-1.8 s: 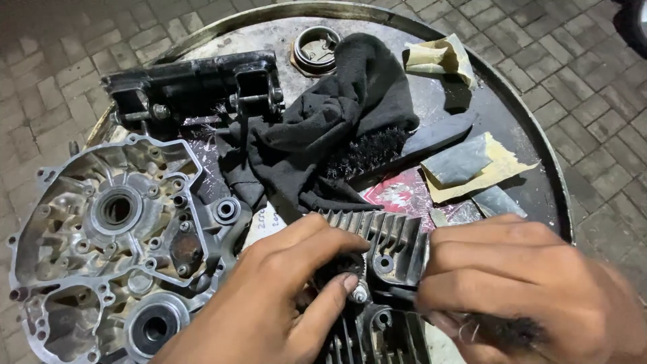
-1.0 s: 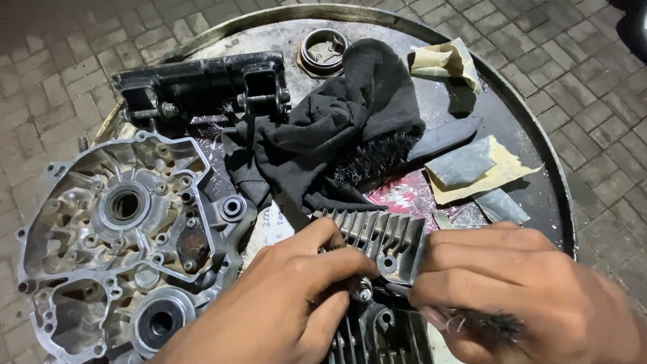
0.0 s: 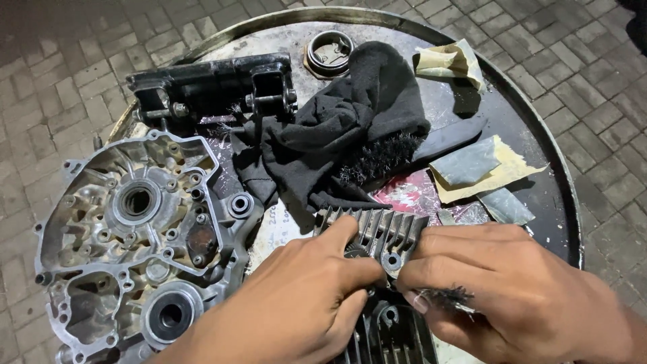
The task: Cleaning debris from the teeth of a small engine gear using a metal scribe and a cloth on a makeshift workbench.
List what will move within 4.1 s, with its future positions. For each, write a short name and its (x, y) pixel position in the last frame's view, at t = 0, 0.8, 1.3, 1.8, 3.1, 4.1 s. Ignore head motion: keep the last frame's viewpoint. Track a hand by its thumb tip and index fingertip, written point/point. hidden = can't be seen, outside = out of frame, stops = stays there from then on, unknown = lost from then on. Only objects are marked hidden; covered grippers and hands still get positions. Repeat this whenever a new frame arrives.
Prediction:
small metal gear: hidden (340, 273) (296, 212) (308, 216) (336, 235) (336, 264)
thin metal-handled brush: (425, 293) (510, 273) (408, 154) (388, 155) stops
small dark scrap of sandpaper: hidden hidden (358, 210) (342, 205) (374, 224) hidden
left hand: (360, 293)/(364, 298) (374, 273)/(383, 270) (352, 217)/(343, 211) (314, 207)/(331, 181) (344, 259)/(341, 188) (332, 283)/(355, 199)
right hand: (410, 295)/(407, 290) (464, 268)/(454, 263) (421, 145)/(418, 145) (345, 223)/(343, 204) (375, 243)/(376, 239) (378, 260)/(387, 258)

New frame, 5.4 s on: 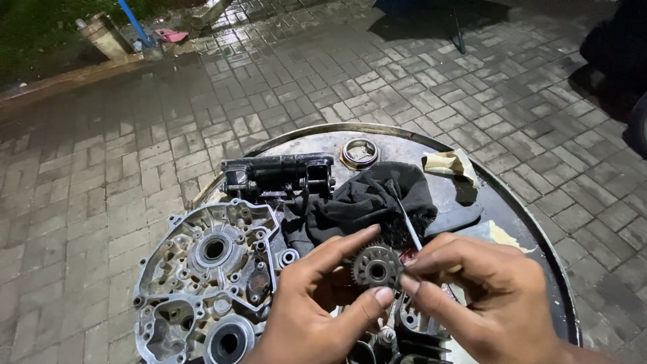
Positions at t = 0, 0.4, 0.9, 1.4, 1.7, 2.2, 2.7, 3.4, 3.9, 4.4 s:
small metal gear: (376, 270) (375, 280) (379, 283) (380, 284) (380, 282) (376, 279) (373, 279) (362, 278) (375, 295) (378, 291)
small dark scrap of sandpaper: (403, 270) (399, 263) (403, 275) (407, 282) (404, 283) (400, 283) (396, 282) (395, 262) (408, 285) (407, 296)
left hand: (391, 290)/(384, 227) (379, 295)/(392, 229) (382, 295)/(384, 252) (380, 291)/(389, 257) (381, 289)/(388, 258) (380, 283)/(387, 257) (376, 279)/(380, 255) (364, 274)/(374, 257) (375, 283)/(393, 269) (388, 291)/(394, 266)
right hand: (402, 284)/(409, 275) (403, 277)/(406, 270) (404, 288)/(405, 280) (407, 293)/(415, 289) (403, 293)/(411, 292) (398, 282)/(405, 291) (396, 291)/(400, 291) (407, 282)/(414, 279) (413, 298)/(419, 294) (413, 302)/(412, 299)

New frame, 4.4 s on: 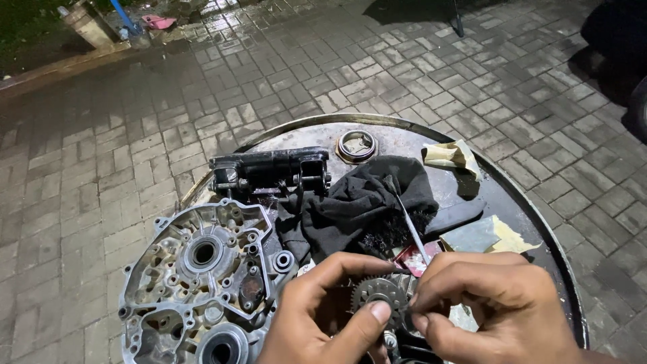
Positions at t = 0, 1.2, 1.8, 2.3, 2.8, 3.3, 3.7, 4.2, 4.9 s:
small metal gear: (378, 302) (375, 298) (376, 298) (385, 302) (386, 304) (385, 297) (389, 304) (378, 282) (386, 291)
small dark scrap of sandpaper: (409, 308) (402, 298) (417, 274) (412, 297) (409, 299) (425, 269) (410, 296) (407, 283) (415, 287)
left hand: (388, 304)/(395, 273) (383, 298)/(390, 272) (387, 302)/(394, 277) (391, 306)/(395, 275) (395, 309)/(400, 276) (393, 306)/(398, 271) (397, 308)/(403, 274) (386, 292)/(375, 253) (391, 300)/(383, 263)
right hand: (416, 315)/(415, 312) (404, 308)/(412, 306) (421, 279)/(433, 280) (413, 305)/(424, 304) (405, 314)/(415, 307) (425, 283)/(437, 275) (416, 300)/(416, 297) (408, 298)/(412, 279) (407, 297)/(410, 290)

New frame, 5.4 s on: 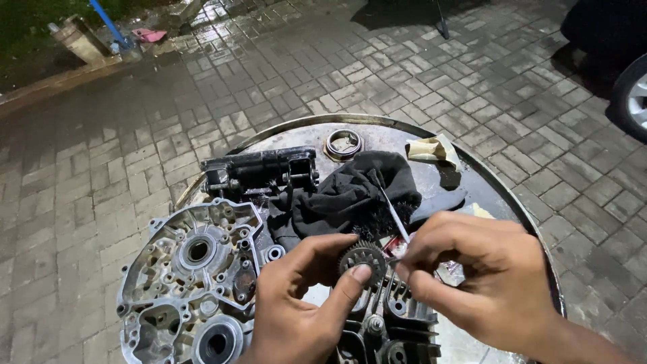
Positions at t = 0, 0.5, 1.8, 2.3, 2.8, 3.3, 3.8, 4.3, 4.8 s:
small metal gear: (362, 265) (368, 270) (369, 283) (377, 288) (377, 300) (388, 301) (385, 301) (389, 304) (385, 299)
small dark scrap of sandpaper: (395, 263) hidden (408, 255) (395, 270) (401, 271) (407, 271) stops
left hand: (365, 268)/(360, 241) (372, 275)/(373, 245) (378, 291)/(387, 257) (387, 296)/(386, 265) (394, 308)/(397, 274) (398, 320)/(392, 282) (393, 314)/(394, 279) (395, 317)/(395, 283) (387, 310)/(392, 272)
right hand: (395, 268)/(404, 268) (391, 266)/(402, 263) (411, 268)/(424, 256) (393, 288)/(413, 285) (399, 307)/(409, 302) (406, 273)/(427, 272) (414, 308)/(415, 309) (415, 269)/(432, 272) (406, 282)/(426, 276)

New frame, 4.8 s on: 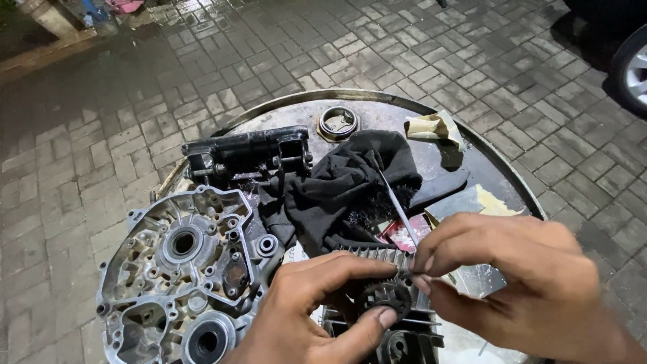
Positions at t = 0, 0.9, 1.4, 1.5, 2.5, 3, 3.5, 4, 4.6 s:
small metal gear: (386, 299) (385, 300) (387, 299) (386, 299) (386, 304) (387, 295) (379, 290) (375, 284) (379, 287)
small dark scrap of sandpaper: (407, 274) (413, 287) (416, 295) hidden hidden hidden hidden (412, 259) (402, 282)
left hand: (389, 313)/(394, 268) (388, 304)/(394, 270) (389, 303)/(394, 265) (389, 305)/(394, 267) (386, 309)/(396, 274) (392, 304)/(398, 266) (385, 290)/(387, 260) (383, 289)/(380, 259) (387, 291)/(380, 265)
right hand: (410, 281)/(433, 275) (415, 336)/(431, 332) (415, 299)/(460, 317) (413, 307)/(458, 319) (407, 306)/(472, 324) (409, 317)/(451, 330) (405, 307)/(490, 326) (419, 269)/(494, 296) (403, 277)/(493, 294)

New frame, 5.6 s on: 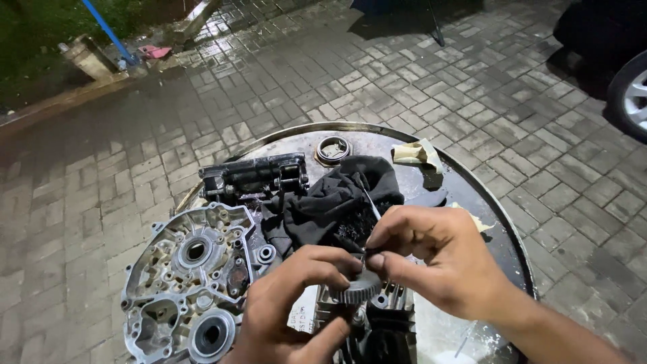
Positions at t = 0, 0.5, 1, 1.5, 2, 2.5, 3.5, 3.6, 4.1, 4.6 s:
small metal gear: (355, 286) (312, 278) (299, 265) (302, 282) (313, 271) (307, 276) (300, 261) (299, 262) (306, 267) (297, 257)
thin metal-handled brush: (372, 205) (372, 205) (372, 205) (369, 219) (402, 251) (379, 230) (355, 300) (349, 301) (341, 314) (359, 318)
left hand: (351, 311)/(341, 287) (320, 305)/(306, 276) (308, 297)/(301, 254) (307, 293)/(300, 273) (312, 287)/(313, 262) (298, 289)/(304, 269) (297, 277)/(297, 254) (296, 279)/(296, 256) (304, 287)/(304, 261) (295, 276)/(291, 250)
right hand: (368, 261)/(373, 254) (371, 250)/(368, 244) (362, 238)/(388, 249) (374, 244)/(385, 248) (385, 256)/(386, 255) (398, 233)/(388, 209) (378, 301)/(354, 297) (379, 305)/(351, 301) (367, 331)/(357, 318) (392, 316)/(369, 323)

